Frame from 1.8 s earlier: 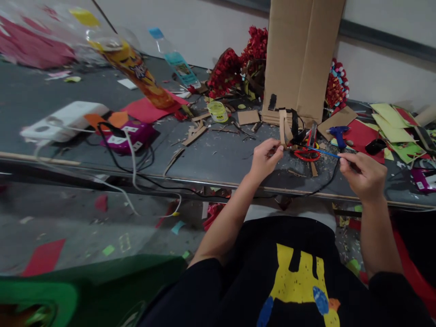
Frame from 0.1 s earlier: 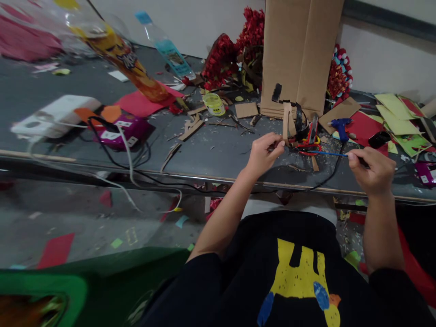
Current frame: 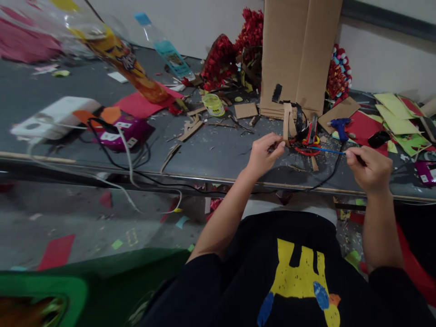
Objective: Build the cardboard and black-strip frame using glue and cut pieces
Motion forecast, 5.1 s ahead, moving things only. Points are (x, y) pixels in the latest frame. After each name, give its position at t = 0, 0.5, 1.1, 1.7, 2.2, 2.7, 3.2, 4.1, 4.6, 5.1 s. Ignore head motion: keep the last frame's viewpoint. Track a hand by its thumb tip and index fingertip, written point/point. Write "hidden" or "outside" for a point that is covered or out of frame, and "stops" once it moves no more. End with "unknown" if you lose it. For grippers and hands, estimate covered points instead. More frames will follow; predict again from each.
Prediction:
thin blue paintbrush: (328, 151) (326, 147) (327, 145) (328, 146) (329, 145) (330, 145) (331, 145) (332, 147) (317, 153) (309, 153)
right hand: (348, 154)/(344, 157) (343, 151)/(340, 153) (346, 150)/(344, 152) (346, 150)/(344, 153) (348, 149)/(347, 152) (349, 150)/(348, 153) (351, 151)/(348, 153) (351, 150)/(347, 154) (330, 161)/(325, 162) (320, 161)/(315, 162)

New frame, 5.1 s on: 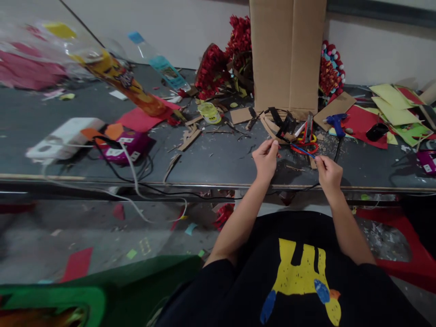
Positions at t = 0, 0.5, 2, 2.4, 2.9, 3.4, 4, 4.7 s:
cardboard and black-strip frame: (280, 125) (277, 125) (288, 128) (290, 129) (290, 129) (288, 129) stops
thin blue paintbrush: (305, 152) (304, 150) (323, 137) (327, 134) (325, 138) (328, 137) (323, 142) (332, 134)
left hand: (276, 139)/(279, 146) (273, 138)/(275, 142) (280, 144)/(281, 152) (283, 144)/(282, 155) (282, 145)/(281, 155) (281, 145)/(281, 156) (281, 146)/(282, 154) (278, 144)/(279, 153)
right hand: (317, 159)/(313, 160) (317, 159)/(314, 161) (337, 139)/(335, 138) (343, 134)/(340, 135) (342, 138)/(338, 138) (344, 138)/(340, 138) (339, 142)/(335, 142) (352, 137)/(348, 137)

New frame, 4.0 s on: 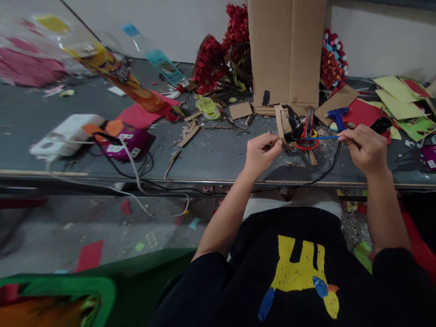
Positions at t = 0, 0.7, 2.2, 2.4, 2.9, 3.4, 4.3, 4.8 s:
cardboard and black-strip frame: (287, 124) (286, 123) (276, 129) (274, 127) (277, 124) (281, 129) (269, 132) (278, 126)
thin blue paintbrush: (324, 137) (333, 129) (329, 129) (325, 129) (323, 135) (324, 139) (329, 133) (320, 149)
left hand: (280, 141)/(281, 149) (277, 139)/(278, 148) (261, 138)/(260, 147) (254, 134)/(253, 142) (267, 143)/(266, 150) (268, 150)/(266, 158) (244, 141)/(244, 149) (264, 150)/(263, 159)
right hand: (340, 137)/(336, 137) (354, 132)/(350, 132) (348, 130)/(344, 133) (344, 131)/(341, 132) (341, 134)/(338, 136) (343, 139)/(338, 139) (349, 137)/(344, 139) (339, 149)/(335, 149)

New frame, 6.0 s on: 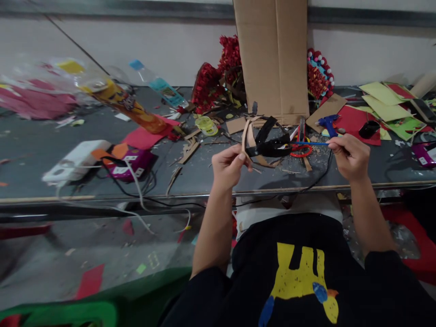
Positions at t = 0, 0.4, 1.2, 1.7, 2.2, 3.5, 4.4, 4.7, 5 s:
cardboard and black-strip frame: (266, 141) (261, 130) (259, 133) (267, 137) (266, 137) (267, 138) (271, 140) (267, 139) (262, 137)
thin blue paintbrush: (313, 144) (310, 148) (317, 145) (308, 149) (322, 145) (315, 150) (312, 150) (317, 151) (328, 147)
left hand: (244, 155)/(246, 160) (247, 147)/(251, 151) (240, 143)/(241, 151) (252, 149)/(250, 157) (250, 148)/(247, 155) (250, 145)/(247, 154) (255, 148)/(255, 155) (249, 147)/(246, 158) (248, 151)/(249, 156)
right hand: (330, 145)/(326, 146) (326, 153)/(321, 151) (332, 151)/(330, 150) (324, 154)/(319, 151) (337, 152)/(334, 151) (334, 155)/(331, 155) (328, 155)/(324, 153) (333, 155)/(331, 154) (345, 153)/(342, 153)

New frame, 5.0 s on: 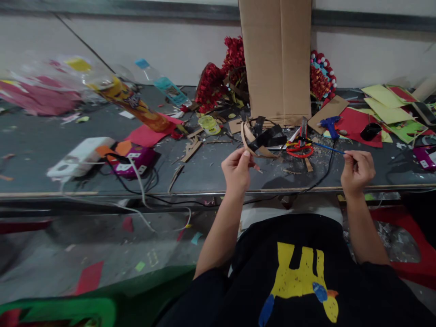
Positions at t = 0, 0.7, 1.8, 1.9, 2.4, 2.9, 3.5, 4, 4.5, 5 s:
cardboard and black-strip frame: (264, 137) (284, 143) (283, 144) (283, 144) (280, 143) (280, 143) (267, 132) (268, 130) stops
thin blue paintbrush: (329, 148) (319, 146) (330, 115) (332, 120) (327, 117) (316, 137) (318, 119) (308, 141) (302, 144) (298, 144)
left hand: (250, 150)/(251, 155) (268, 167)/(272, 168) (263, 163)/(267, 166) (263, 163)/(268, 166) (258, 161)/(262, 167) (258, 160)/(261, 166) (252, 139)/(254, 141) (253, 134)/(255, 135) (252, 135)/(254, 131) (252, 136)/(253, 130)
right hand: (346, 154)/(343, 154) (340, 136)/(333, 138) (367, 103)/(349, 104) (366, 108)/(351, 107) (360, 105)/(347, 104) (343, 124)/(332, 123) (339, 121)/(334, 124) (320, 142)/(318, 145) (312, 148)/(309, 147) (307, 150)/(305, 148)

